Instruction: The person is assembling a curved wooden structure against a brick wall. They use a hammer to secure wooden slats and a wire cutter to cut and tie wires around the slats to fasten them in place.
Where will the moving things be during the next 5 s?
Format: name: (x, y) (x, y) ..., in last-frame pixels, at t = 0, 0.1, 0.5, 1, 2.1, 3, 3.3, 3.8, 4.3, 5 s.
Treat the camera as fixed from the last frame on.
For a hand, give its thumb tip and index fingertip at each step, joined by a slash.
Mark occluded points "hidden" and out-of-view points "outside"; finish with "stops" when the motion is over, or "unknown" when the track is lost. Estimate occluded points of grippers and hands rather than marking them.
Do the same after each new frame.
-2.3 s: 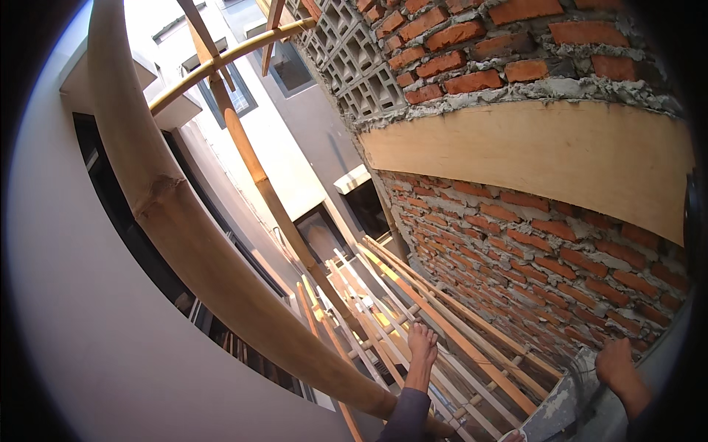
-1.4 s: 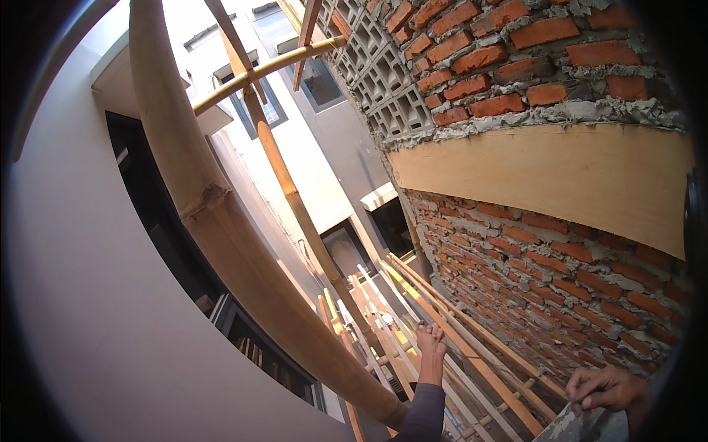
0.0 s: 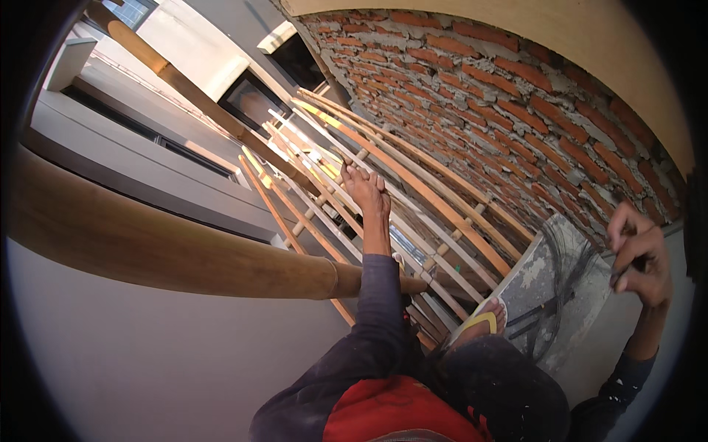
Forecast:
twisted length of tie wire: (398, 203) (420, 193) (415, 196) (404, 215) (467, 204) (441, 195) (432, 198) (413, 219) (426, 211) (453, 225)
left hand: (348, 167)/(351, 159) (371, 163)/(375, 156) (367, 168)/(375, 158) (345, 168)/(347, 163) (481, 200)/(490, 194) (402, 153)/(414, 143) (389, 157)/(399, 147) (381, 180)/(383, 172) (379, 181)/(384, 178) (407, 210)/(411, 210)
right hand: (616, 299)/(613, 275) (640, 193)/(639, 189) (611, 217)/(605, 206) (575, 313)/(570, 313) (549, 232)/(544, 218) (559, 264)/(555, 256) (553, 281)/(546, 273) (565, 318)/(563, 307) (541, 304)/(538, 304) (587, 193)/(583, 185)

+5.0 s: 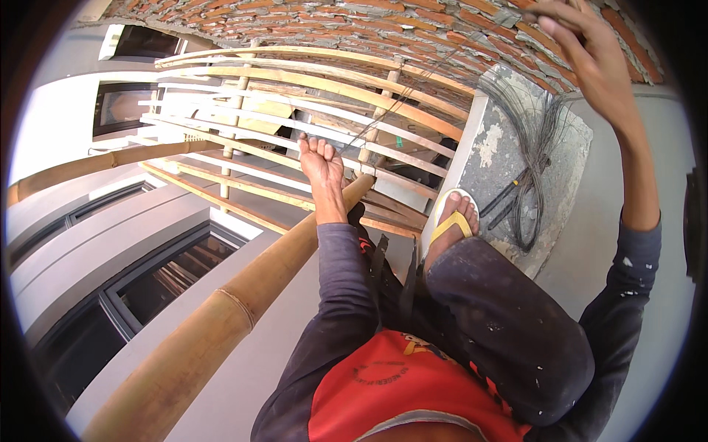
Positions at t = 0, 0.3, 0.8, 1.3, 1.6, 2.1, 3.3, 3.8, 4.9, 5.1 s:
twisted length of tie wire: (350, 145) (313, 155) (317, 122) (328, 126) (315, 141) (310, 146) (303, 158) (301, 152) (306, 139) (302, 155)
left hand: (293, 139)/(298, 137) (268, 136)/(270, 137) (262, 122)/(265, 124) (268, 126)/(273, 122) (271, 124)/(276, 119) (249, 131)/(253, 128) (274, 129)/(279, 124) (267, 129)/(272, 124) (259, 129)/(261, 125) (266, 138)/(269, 134)
right hand: (548, 50)/(535, 38) (522, 205)/(516, 210) (522, 152)/(517, 152) (526, 123)/(525, 121) (524, 90)/(509, 77) (515, 231)/(501, 226) (505, 285)/(500, 259) (525, 237)/(515, 232) (519, 196)/(516, 197) (515, 197)/(502, 188)

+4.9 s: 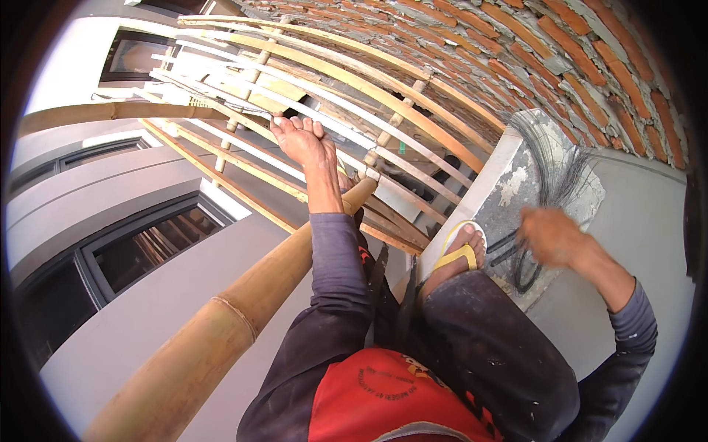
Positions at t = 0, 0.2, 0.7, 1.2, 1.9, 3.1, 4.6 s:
twisted length of tie wire: (335, 146) (332, 165) (346, 156) (417, 158) (398, 177) (389, 149) (399, 269)
left hand: (280, 120)/(283, 115) (284, 130)/(288, 126) (295, 135)/(301, 123) (375, 135)/(386, 119) (344, 118)/(354, 127) (352, 116)/(376, 114) (394, 281)/(405, 266)
right hand: (534, 247)/(530, 247) (550, 269)/(539, 255) (552, 171)/(543, 157) (528, 198)/(519, 184) (480, 241)/(483, 239) (516, 208)/(506, 188) (431, 202)/(401, 152)

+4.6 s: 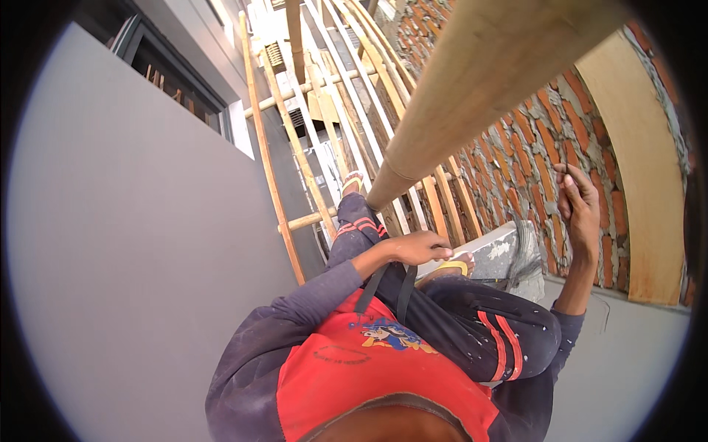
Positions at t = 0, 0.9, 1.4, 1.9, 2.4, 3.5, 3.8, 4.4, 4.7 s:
twisted length of tie wire: (487, 227) (369, 37) (417, 52) (428, 39) (360, 71) outside outside (451, 23) (441, 25)
left hand: (446, 250)/(446, 251) (151, 268)/(113, 270) unknown
right hand: (566, 175)/(556, 164) (486, 145)/(465, 135) (482, 151)/(467, 147) (491, 155)/(474, 157) (488, 160)/(468, 168) (484, 115)/(480, 99) (458, 122)/(457, 112) (473, 108)/(454, 101) (477, 106)/(450, 95)

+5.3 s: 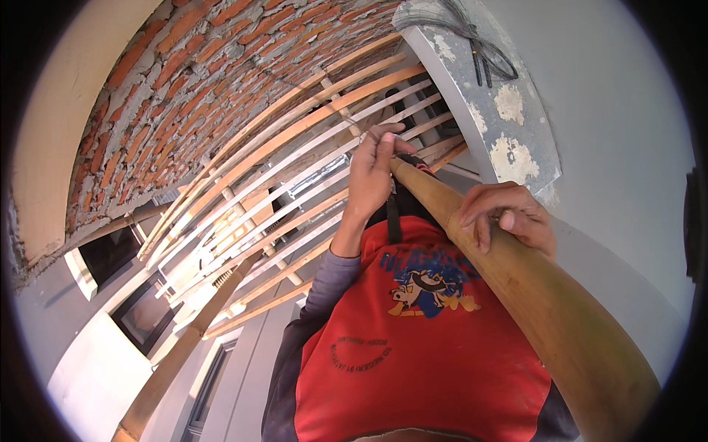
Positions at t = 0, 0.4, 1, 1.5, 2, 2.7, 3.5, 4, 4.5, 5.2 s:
twisted length of tie wire: (360, 127) (486, 160) (490, 173) (468, 65) (486, 78) (476, 59) (504, 33) (490, 52) (473, 57) (449, 78)
looped bundle of thin wire: (469, 33) (469, 33) (469, 33) (469, 33) (469, 33) (469, 33) (509, 33) (504, 66) stops
black-handled wire cutter pincers: (479, 60) (479, 60) (479, 60) (479, 60) (479, 60) (479, 60) (479, 60) (479, 60) (481, 55) (455, 75)
left hand: (389, 134)/(402, 129) (478, 173)/(475, 174) (480, 187)/(476, 190) (464, 81)/(471, 81) (488, 91)/(468, 72) (484, 72)/(469, 74) (512, 44)/(502, 43) (495, 69)/(483, 67) (476, 77)/(464, 68) (416, 93)/(432, 91)
right hand: (510, 217)/(472, 219) (527, 216)/(506, 211) (534, 248)/(523, 242) (562, 255)/(517, 229) (539, 265)/(519, 229) (539, 266)/(517, 233) (535, 258)/(521, 223) (532, 254)/(518, 223) (529, 255)/(512, 224) (483, 243)/(483, 241)

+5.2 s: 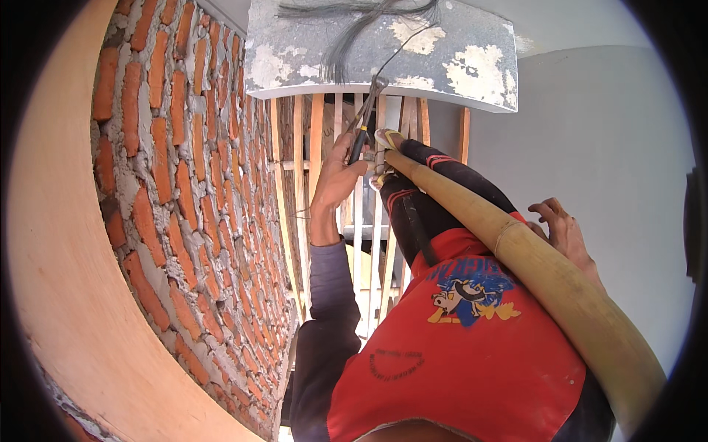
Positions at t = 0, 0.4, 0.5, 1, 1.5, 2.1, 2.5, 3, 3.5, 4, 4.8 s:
twisted length of tie wire: (360, 110) (348, 168) (373, 161) (407, 40) (451, 83) (121, 146) (142, 113) (259, 139) (275, 140) (282, 140) (304, 208)
black-handled wire cutter pincers: (365, 118) (347, 98) (359, 98) (362, 5) (418, 52) (126, 78) (142, 74) (172, 109) (220, 156) (288, 210) (308, 190)
left hand: (361, 162)/(365, 138) (344, 154)/(351, 133) (351, 151)/(357, 134) (401, 90)/(396, 15) (465, 105)/(458, 76) (139, 116)/(142, 94) (159, 85)/(168, 56) (259, 46)/(269, 31) (272, 107)/(281, 77) (322, 217)/(320, 213) (318, 201)/(323, 202)
right hand: (535, 231)/(532, 221) (565, 249)/(567, 232) (566, 254)/(569, 235) (535, 332)/(538, 294) (516, 372)/(523, 320) (476, 295)/(471, 271) (490, 311)/(486, 279) (368, 203)/(369, 166) (407, 177)/(408, 169) (429, 184)/(425, 161) (432, 194)/(416, 179)

